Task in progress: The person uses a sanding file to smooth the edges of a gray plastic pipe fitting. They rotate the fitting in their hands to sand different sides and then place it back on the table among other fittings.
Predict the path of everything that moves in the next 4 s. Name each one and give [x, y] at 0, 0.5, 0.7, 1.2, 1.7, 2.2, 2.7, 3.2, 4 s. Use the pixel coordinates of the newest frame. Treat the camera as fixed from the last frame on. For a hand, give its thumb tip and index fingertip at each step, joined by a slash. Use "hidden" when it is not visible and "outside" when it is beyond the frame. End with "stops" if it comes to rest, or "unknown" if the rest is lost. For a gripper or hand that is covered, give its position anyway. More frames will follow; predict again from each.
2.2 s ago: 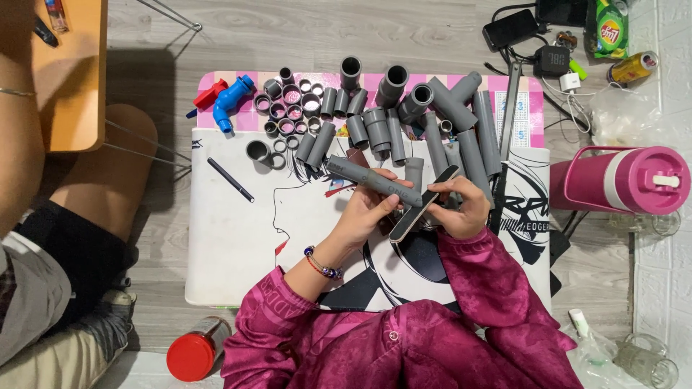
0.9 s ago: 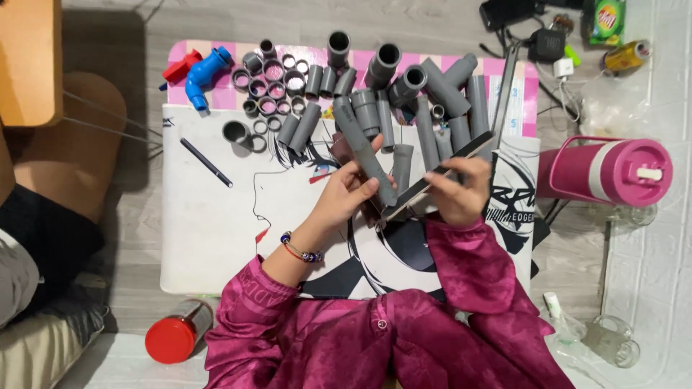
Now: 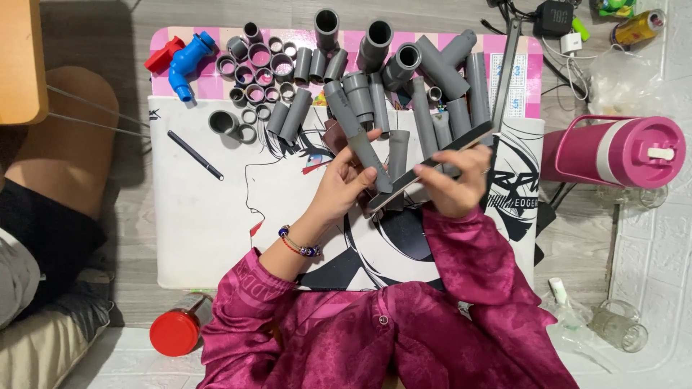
black sanding file: [431, 166] [438, 164] [437, 164] [442, 162] [418, 173] [434, 165] [438, 162] [416, 174] [459, 154]
left hand: [376, 168]/[374, 131] [378, 169]/[375, 131] [379, 170]/[375, 133] [380, 170]/[376, 134] [380, 169]/[375, 132] [380, 169]/[376, 133] [380, 168]/[377, 132] [378, 165]/[376, 132] [365, 155]/[362, 124]
right hand: [413, 171]/[414, 166] [419, 170]/[419, 162] [417, 172]/[419, 163] [425, 170]/[423, 157] [406, 182]/[407, 171] [421, 172]/[423, 158] [422, 172]/[424, 158] [407, 180]/[411, 167] [451, 156]/[458, 143]

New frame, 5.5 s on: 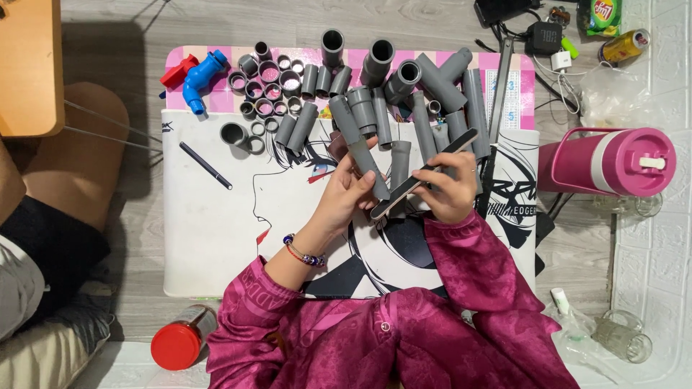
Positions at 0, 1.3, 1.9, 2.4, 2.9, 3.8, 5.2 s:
black sanding file: [424, 174] [428, 176] [454, 161] [415, 182] [415, 176] [399, 191] [437, 170]
left hand: [372, 171]/[373, 140] [381, 177]/[378, 146] [378, 177]/[378, 145] [359, 168]/[333, 127] [382, 184]/[349, 131] [378, 181]/[351, 134] [378, 180]/[357, 137]
right hand: [407, 187]/[412, 172] [410, 193]/[413, 180] [440, 158]/[447, 161] [397, 200]/[406, 179] [399, 193]/[405, 175] [387, 202]/[389, 191] [415, 185]/[416, 175]

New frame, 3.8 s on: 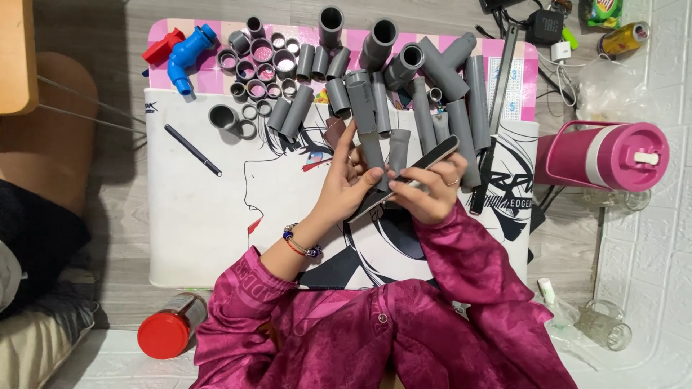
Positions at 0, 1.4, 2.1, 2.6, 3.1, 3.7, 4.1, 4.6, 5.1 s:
gray plastic pipe: [369, 134] [374, 135] [379, 135] [361, 132] [357, 148] [355, 146] [356, 148] [354, 148] [366, 152]
black sanding file: [403, 179] [443, 158] [449, 155] [455, 160] [406, 177] [416, 169] [405, 174] [423, 168] [408, 182]
left hand: [381, 168]/[353, 117] [381, 167]/[360, 120] [382, 169]/[359, 123] [372, 160]/[371, 126] [378, 168]/[373, 145] [377, 168]/[372, 146] [379, 169]/[372, 146] [378, 167]/[372, 144] [386, 173]/[379, 148]
right hand: [390, 190]/[392, 179] [420, 173]/[421, 162] [423, 166]/[428, 159] [442, 164]/[454, 155] [399, 181]/[414, 169] [409, 175]/[423, 164] [398, 184]/[412, 170] [408, 183]/[422, 169] [398, 188]/[414, 176]

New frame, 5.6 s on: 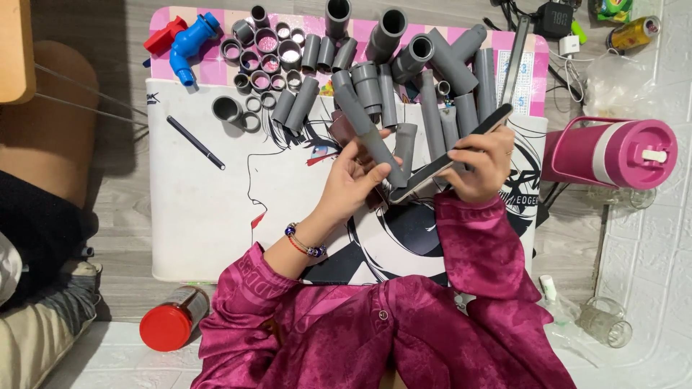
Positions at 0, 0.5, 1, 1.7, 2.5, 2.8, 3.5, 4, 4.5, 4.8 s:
gray plastic pipe: [370, 136] [371, 140] [371, 135] [367, 150] [366, 154] [364, 153] [364, 155] [364, 154] [364, 138] [371, 144]
black sanding file: [451, 153] [450, 152] [530, 127] [424, 162] [418, 161] [412, 171] [428, 166] [407, 179] [426, 169] [435, 159]
left hand: [388, 165]/[383, 130] [394, 168]/[390, 135] [392, 174]/[390, 136] [392, 171]/[383, 150] [393, 172]/[384, 152] [391, 172]/[383, 152] [391, 172]/[382, 152] [392, 171]/[384, 152] [386, 161]/[371, 117] [393, 172]/[375, 122]
right hand: [432, 169]/[446, 151] [430, 169]/[436, 157] [528, 123]/[541, 130] [435, 146]/[431, 149] [420, 153]/[427, 152] [411, 161]/[421, 160] [428, 164]/[437, 153] [417, 171]/[425, 160] [428, 159]/[432, 155] [441, 149]/[444, 151]

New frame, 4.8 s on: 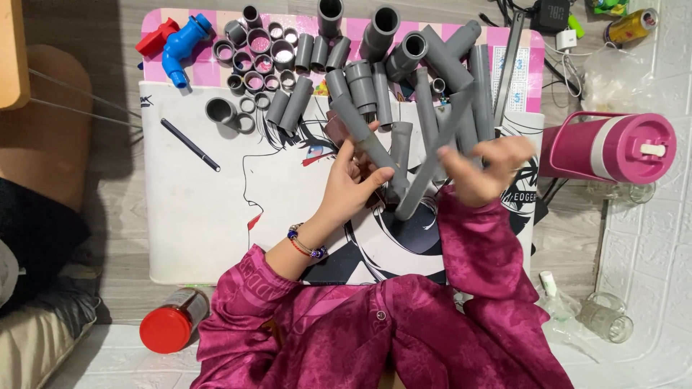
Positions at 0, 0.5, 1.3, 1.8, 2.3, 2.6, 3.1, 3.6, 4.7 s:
gray plastic pipe: [369, 144] [361, 129] [372, 137] [366, 132] [357, 126] [357, 131] [357, 142] [354, 145] [340, 138]
black sanding file: [432, 158] [446, 160] [439, 166] [429, 174] [514, 124] [425, 181] [417, 175] [424, 165] [454, 139]
left hand: [391, 171]/[372, 121] [372, 151]/[381, 131] [386, 165]/[377, 129] [385, 161]/[374, 126] [367, 155]/[367, 118] [373, 160]/[372, 117] [381, 173]/[375, 138] [382, 168]/[368, 141] [369, 155]/[357, 134]
right hand: [438, 148]/[441, 150] [440, 164]/[430, 156] [423, 164]/[425, 157] [413, 174]/[414, 167] [508, 120]/[518, 124] [413, 178]/[422, 159] [415, 159]/[422, 154] [440, 149]/[448, 137] [448, 153]/[461, 145]

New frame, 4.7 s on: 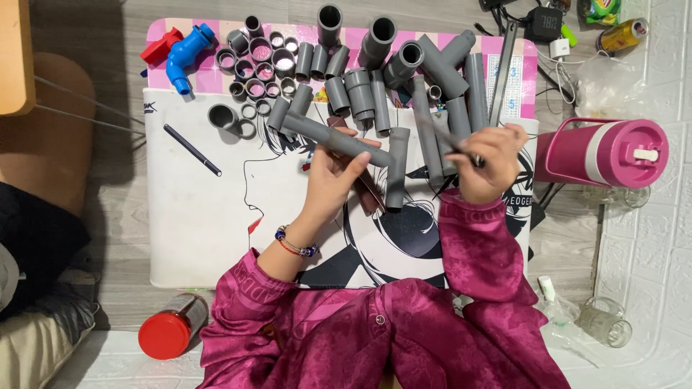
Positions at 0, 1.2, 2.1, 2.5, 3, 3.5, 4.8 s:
gray plastic pipe: [336, 139] [339, 144] [352, 152] [350, 153] [351, 137] [360, 144] [356, 140]
black sanding file: [449, 139] [440, 150] [407, 177] [413, 169] [418, 166] [428, 168] [542, 105]
left hand: [365, 156]/[353, 136] [367, 162]/[349, 143] [374, 166]/[362, 140] [372, 164]/[360, 140] [367, 154]/[350, 110] [377, 163]/[359, 113] [375, 165]/[358, 112]
right hand: [443, 153]/[455, 146] [446, 145]/[457, 134] [407, 166]/[418, 151] [419, 154]/[426, 140] [431, 161]/[442, 150] [439, 157]/[453, 144] [543, 122]/[544, 126]

